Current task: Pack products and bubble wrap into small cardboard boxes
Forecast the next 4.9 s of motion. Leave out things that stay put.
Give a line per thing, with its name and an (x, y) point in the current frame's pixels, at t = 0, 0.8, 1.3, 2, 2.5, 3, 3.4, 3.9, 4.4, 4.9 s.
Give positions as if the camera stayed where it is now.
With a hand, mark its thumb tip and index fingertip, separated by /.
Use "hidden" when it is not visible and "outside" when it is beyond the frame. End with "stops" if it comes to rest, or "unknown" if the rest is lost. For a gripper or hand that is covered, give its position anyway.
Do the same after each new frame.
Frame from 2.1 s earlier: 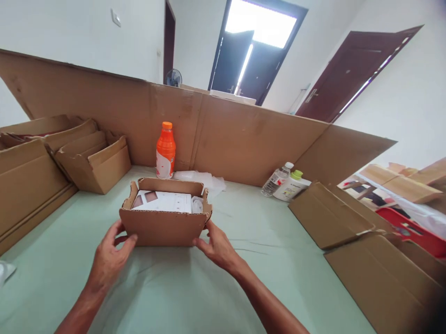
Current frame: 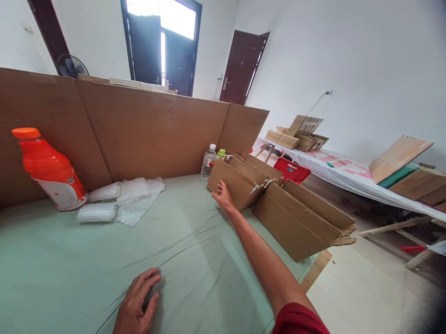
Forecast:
small cardboard box with red and beige packets: outside outside outside outside (70, 260) (86, 257) (70, 261) (62, 256) (65, 242) (65, 242)
bubble wrap strip: (97, 212) (97, 212) (97, 212) (97, 212) (93, 209) (90, 205) (159, 215) (159, 215) (160, 224) (129, 325)
left hand: (157, 290)/(161, 278) (36, 285)/(52, 259) outside outside (31, 317)/(11, 306) (25, 323)/outside (24, 327)/(5, 318) (25, 314)/(20, 305) (30, 304)/(6, 289) outside/(89, 298)

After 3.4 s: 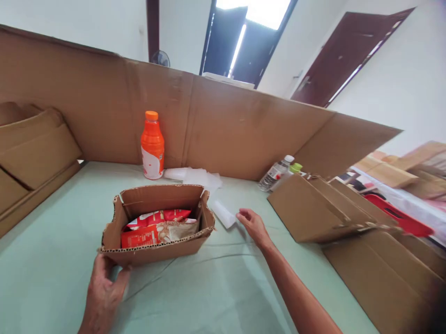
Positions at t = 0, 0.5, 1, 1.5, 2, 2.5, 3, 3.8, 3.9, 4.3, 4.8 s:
small cardboard box with red and beige packets: (159, 227) (162, 224) (167, 214) stops
bubble wrap strip: (224, 213) (224, 213) (223, 226) (204, 312) outside outside outside (210, 329) (210, 322) outside outside
left hand: (129, 261)/(117, 247) (133, 254)/(127, 243) (135, 248)/(121, 227) outside/(172, 267) outside/(171, 326) outside outside outside/(199, 333) outside/(195, 325) outside/(203, 326) outside/(178, 307)
right hand: (242, 212)/(242, 211) (194, 258)/(195, 230) (234, 225)/(229, 220) (215, 312)/(208, 299) outside/(274, 304) (257, 292)/(249, 266) outside outside outside outside outside

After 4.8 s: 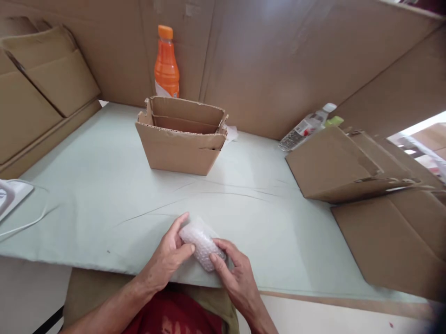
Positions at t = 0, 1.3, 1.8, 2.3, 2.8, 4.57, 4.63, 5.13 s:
small cardboard box with red and beige packets: (183, 137) (191, 195) (190, 204) (189, 199) (211, 193) hidden hidden (344, 206)
small cardboard box with two red snack packets: (24, 111) (24, 111) (24, 111) (24, 111) (24, 111) (24, 111) (24, 111) outside
bubble wrap strip: (202, 243) (326, 225) (170, 207) (182, 211) (211, 207) hidden hidden hidden
left hand: (196, 243)/(187, 215) (160, 214)/(181, 214) (129, 218)/(145, 217) (124, 221)/(118, 198) (190, 204)/(184, 194) (96, 152)/(94, 132) (46, 124)/(30, 96) outside
right hand: (215, 252)/(211, 239) (340, 229)/(333, 214) (187, 212)/(187, 211) (265, 219)/(260, 210) (245, 275)/(275, 217) unknown

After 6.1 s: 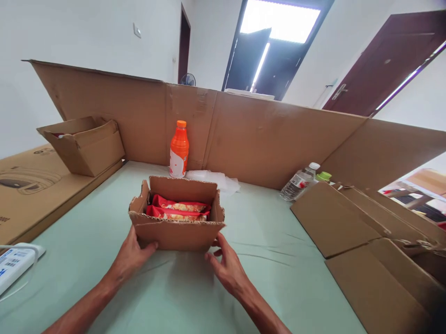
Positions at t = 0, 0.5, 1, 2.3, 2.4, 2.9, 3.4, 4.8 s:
small cardboard box with two red snack packets: (178, 217) (175, 207) stops
long bubble wrap strip: (198, 175) (198, 175) (238, 184) outside outside outside (217, 300) (204, 312)
left hand: (157, 239)/(148, 222) (158, 229)/(145, 221) (155, 226)/(143, 213) outside outside outside (188, 307)/(201, 311) outside/(205, 318)
right hand: (207, 256)/(208, 231) (206, 182)/(203, 176) (255, 188)/(252, 189) (212, 276)/(199, 262) (225, 253)/(217, 237) outside outside/(235, 333) outside

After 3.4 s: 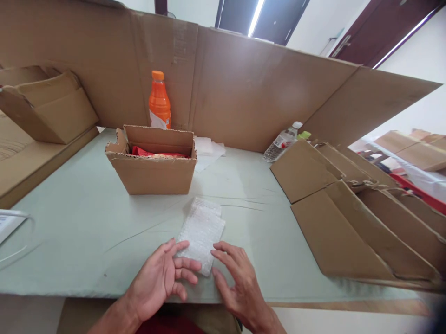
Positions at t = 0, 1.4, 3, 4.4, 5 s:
small cardboard box with two red snack packets: (155, 162) (155, 162) (161, 215) (194, 203) (279, 166)
long bubble wrap strip: (201, 236) (190, 244) (237, 192) (197, 214) hidden
left hand: (176, 241)/(189, 245) (177, 266)/(191, 247) (115, 239)/(133, 235) (164, 213)/(154, 202) (255, 200)/(250, 177)
right hand: (221, 266)/(214, 253) (205, 271)/(196, 260) (247, 205)/(249, 193) (224, 257)/(240, 203) (282, 205)/(300, 196)

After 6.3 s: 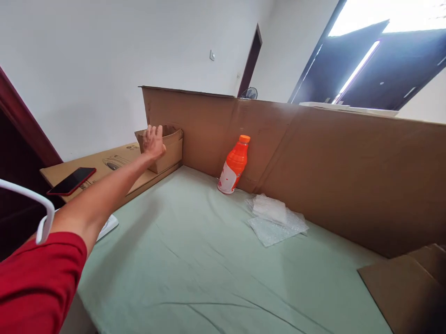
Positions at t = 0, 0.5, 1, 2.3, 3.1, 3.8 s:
small cardboard box with white and blue packets: (163, 148) (170, 171) (208, 261) (218, 213) (225, 223) (225, 223)
bubble wrap sheet: (270, 209) (270, 209) (270, 209) (296, 221) outside outside
left hand: (171, 141)/(167, 132) (165, 167)/(173, 164) (144, 273)/(145, 235) (198, 234)/(192, 221) outside outside

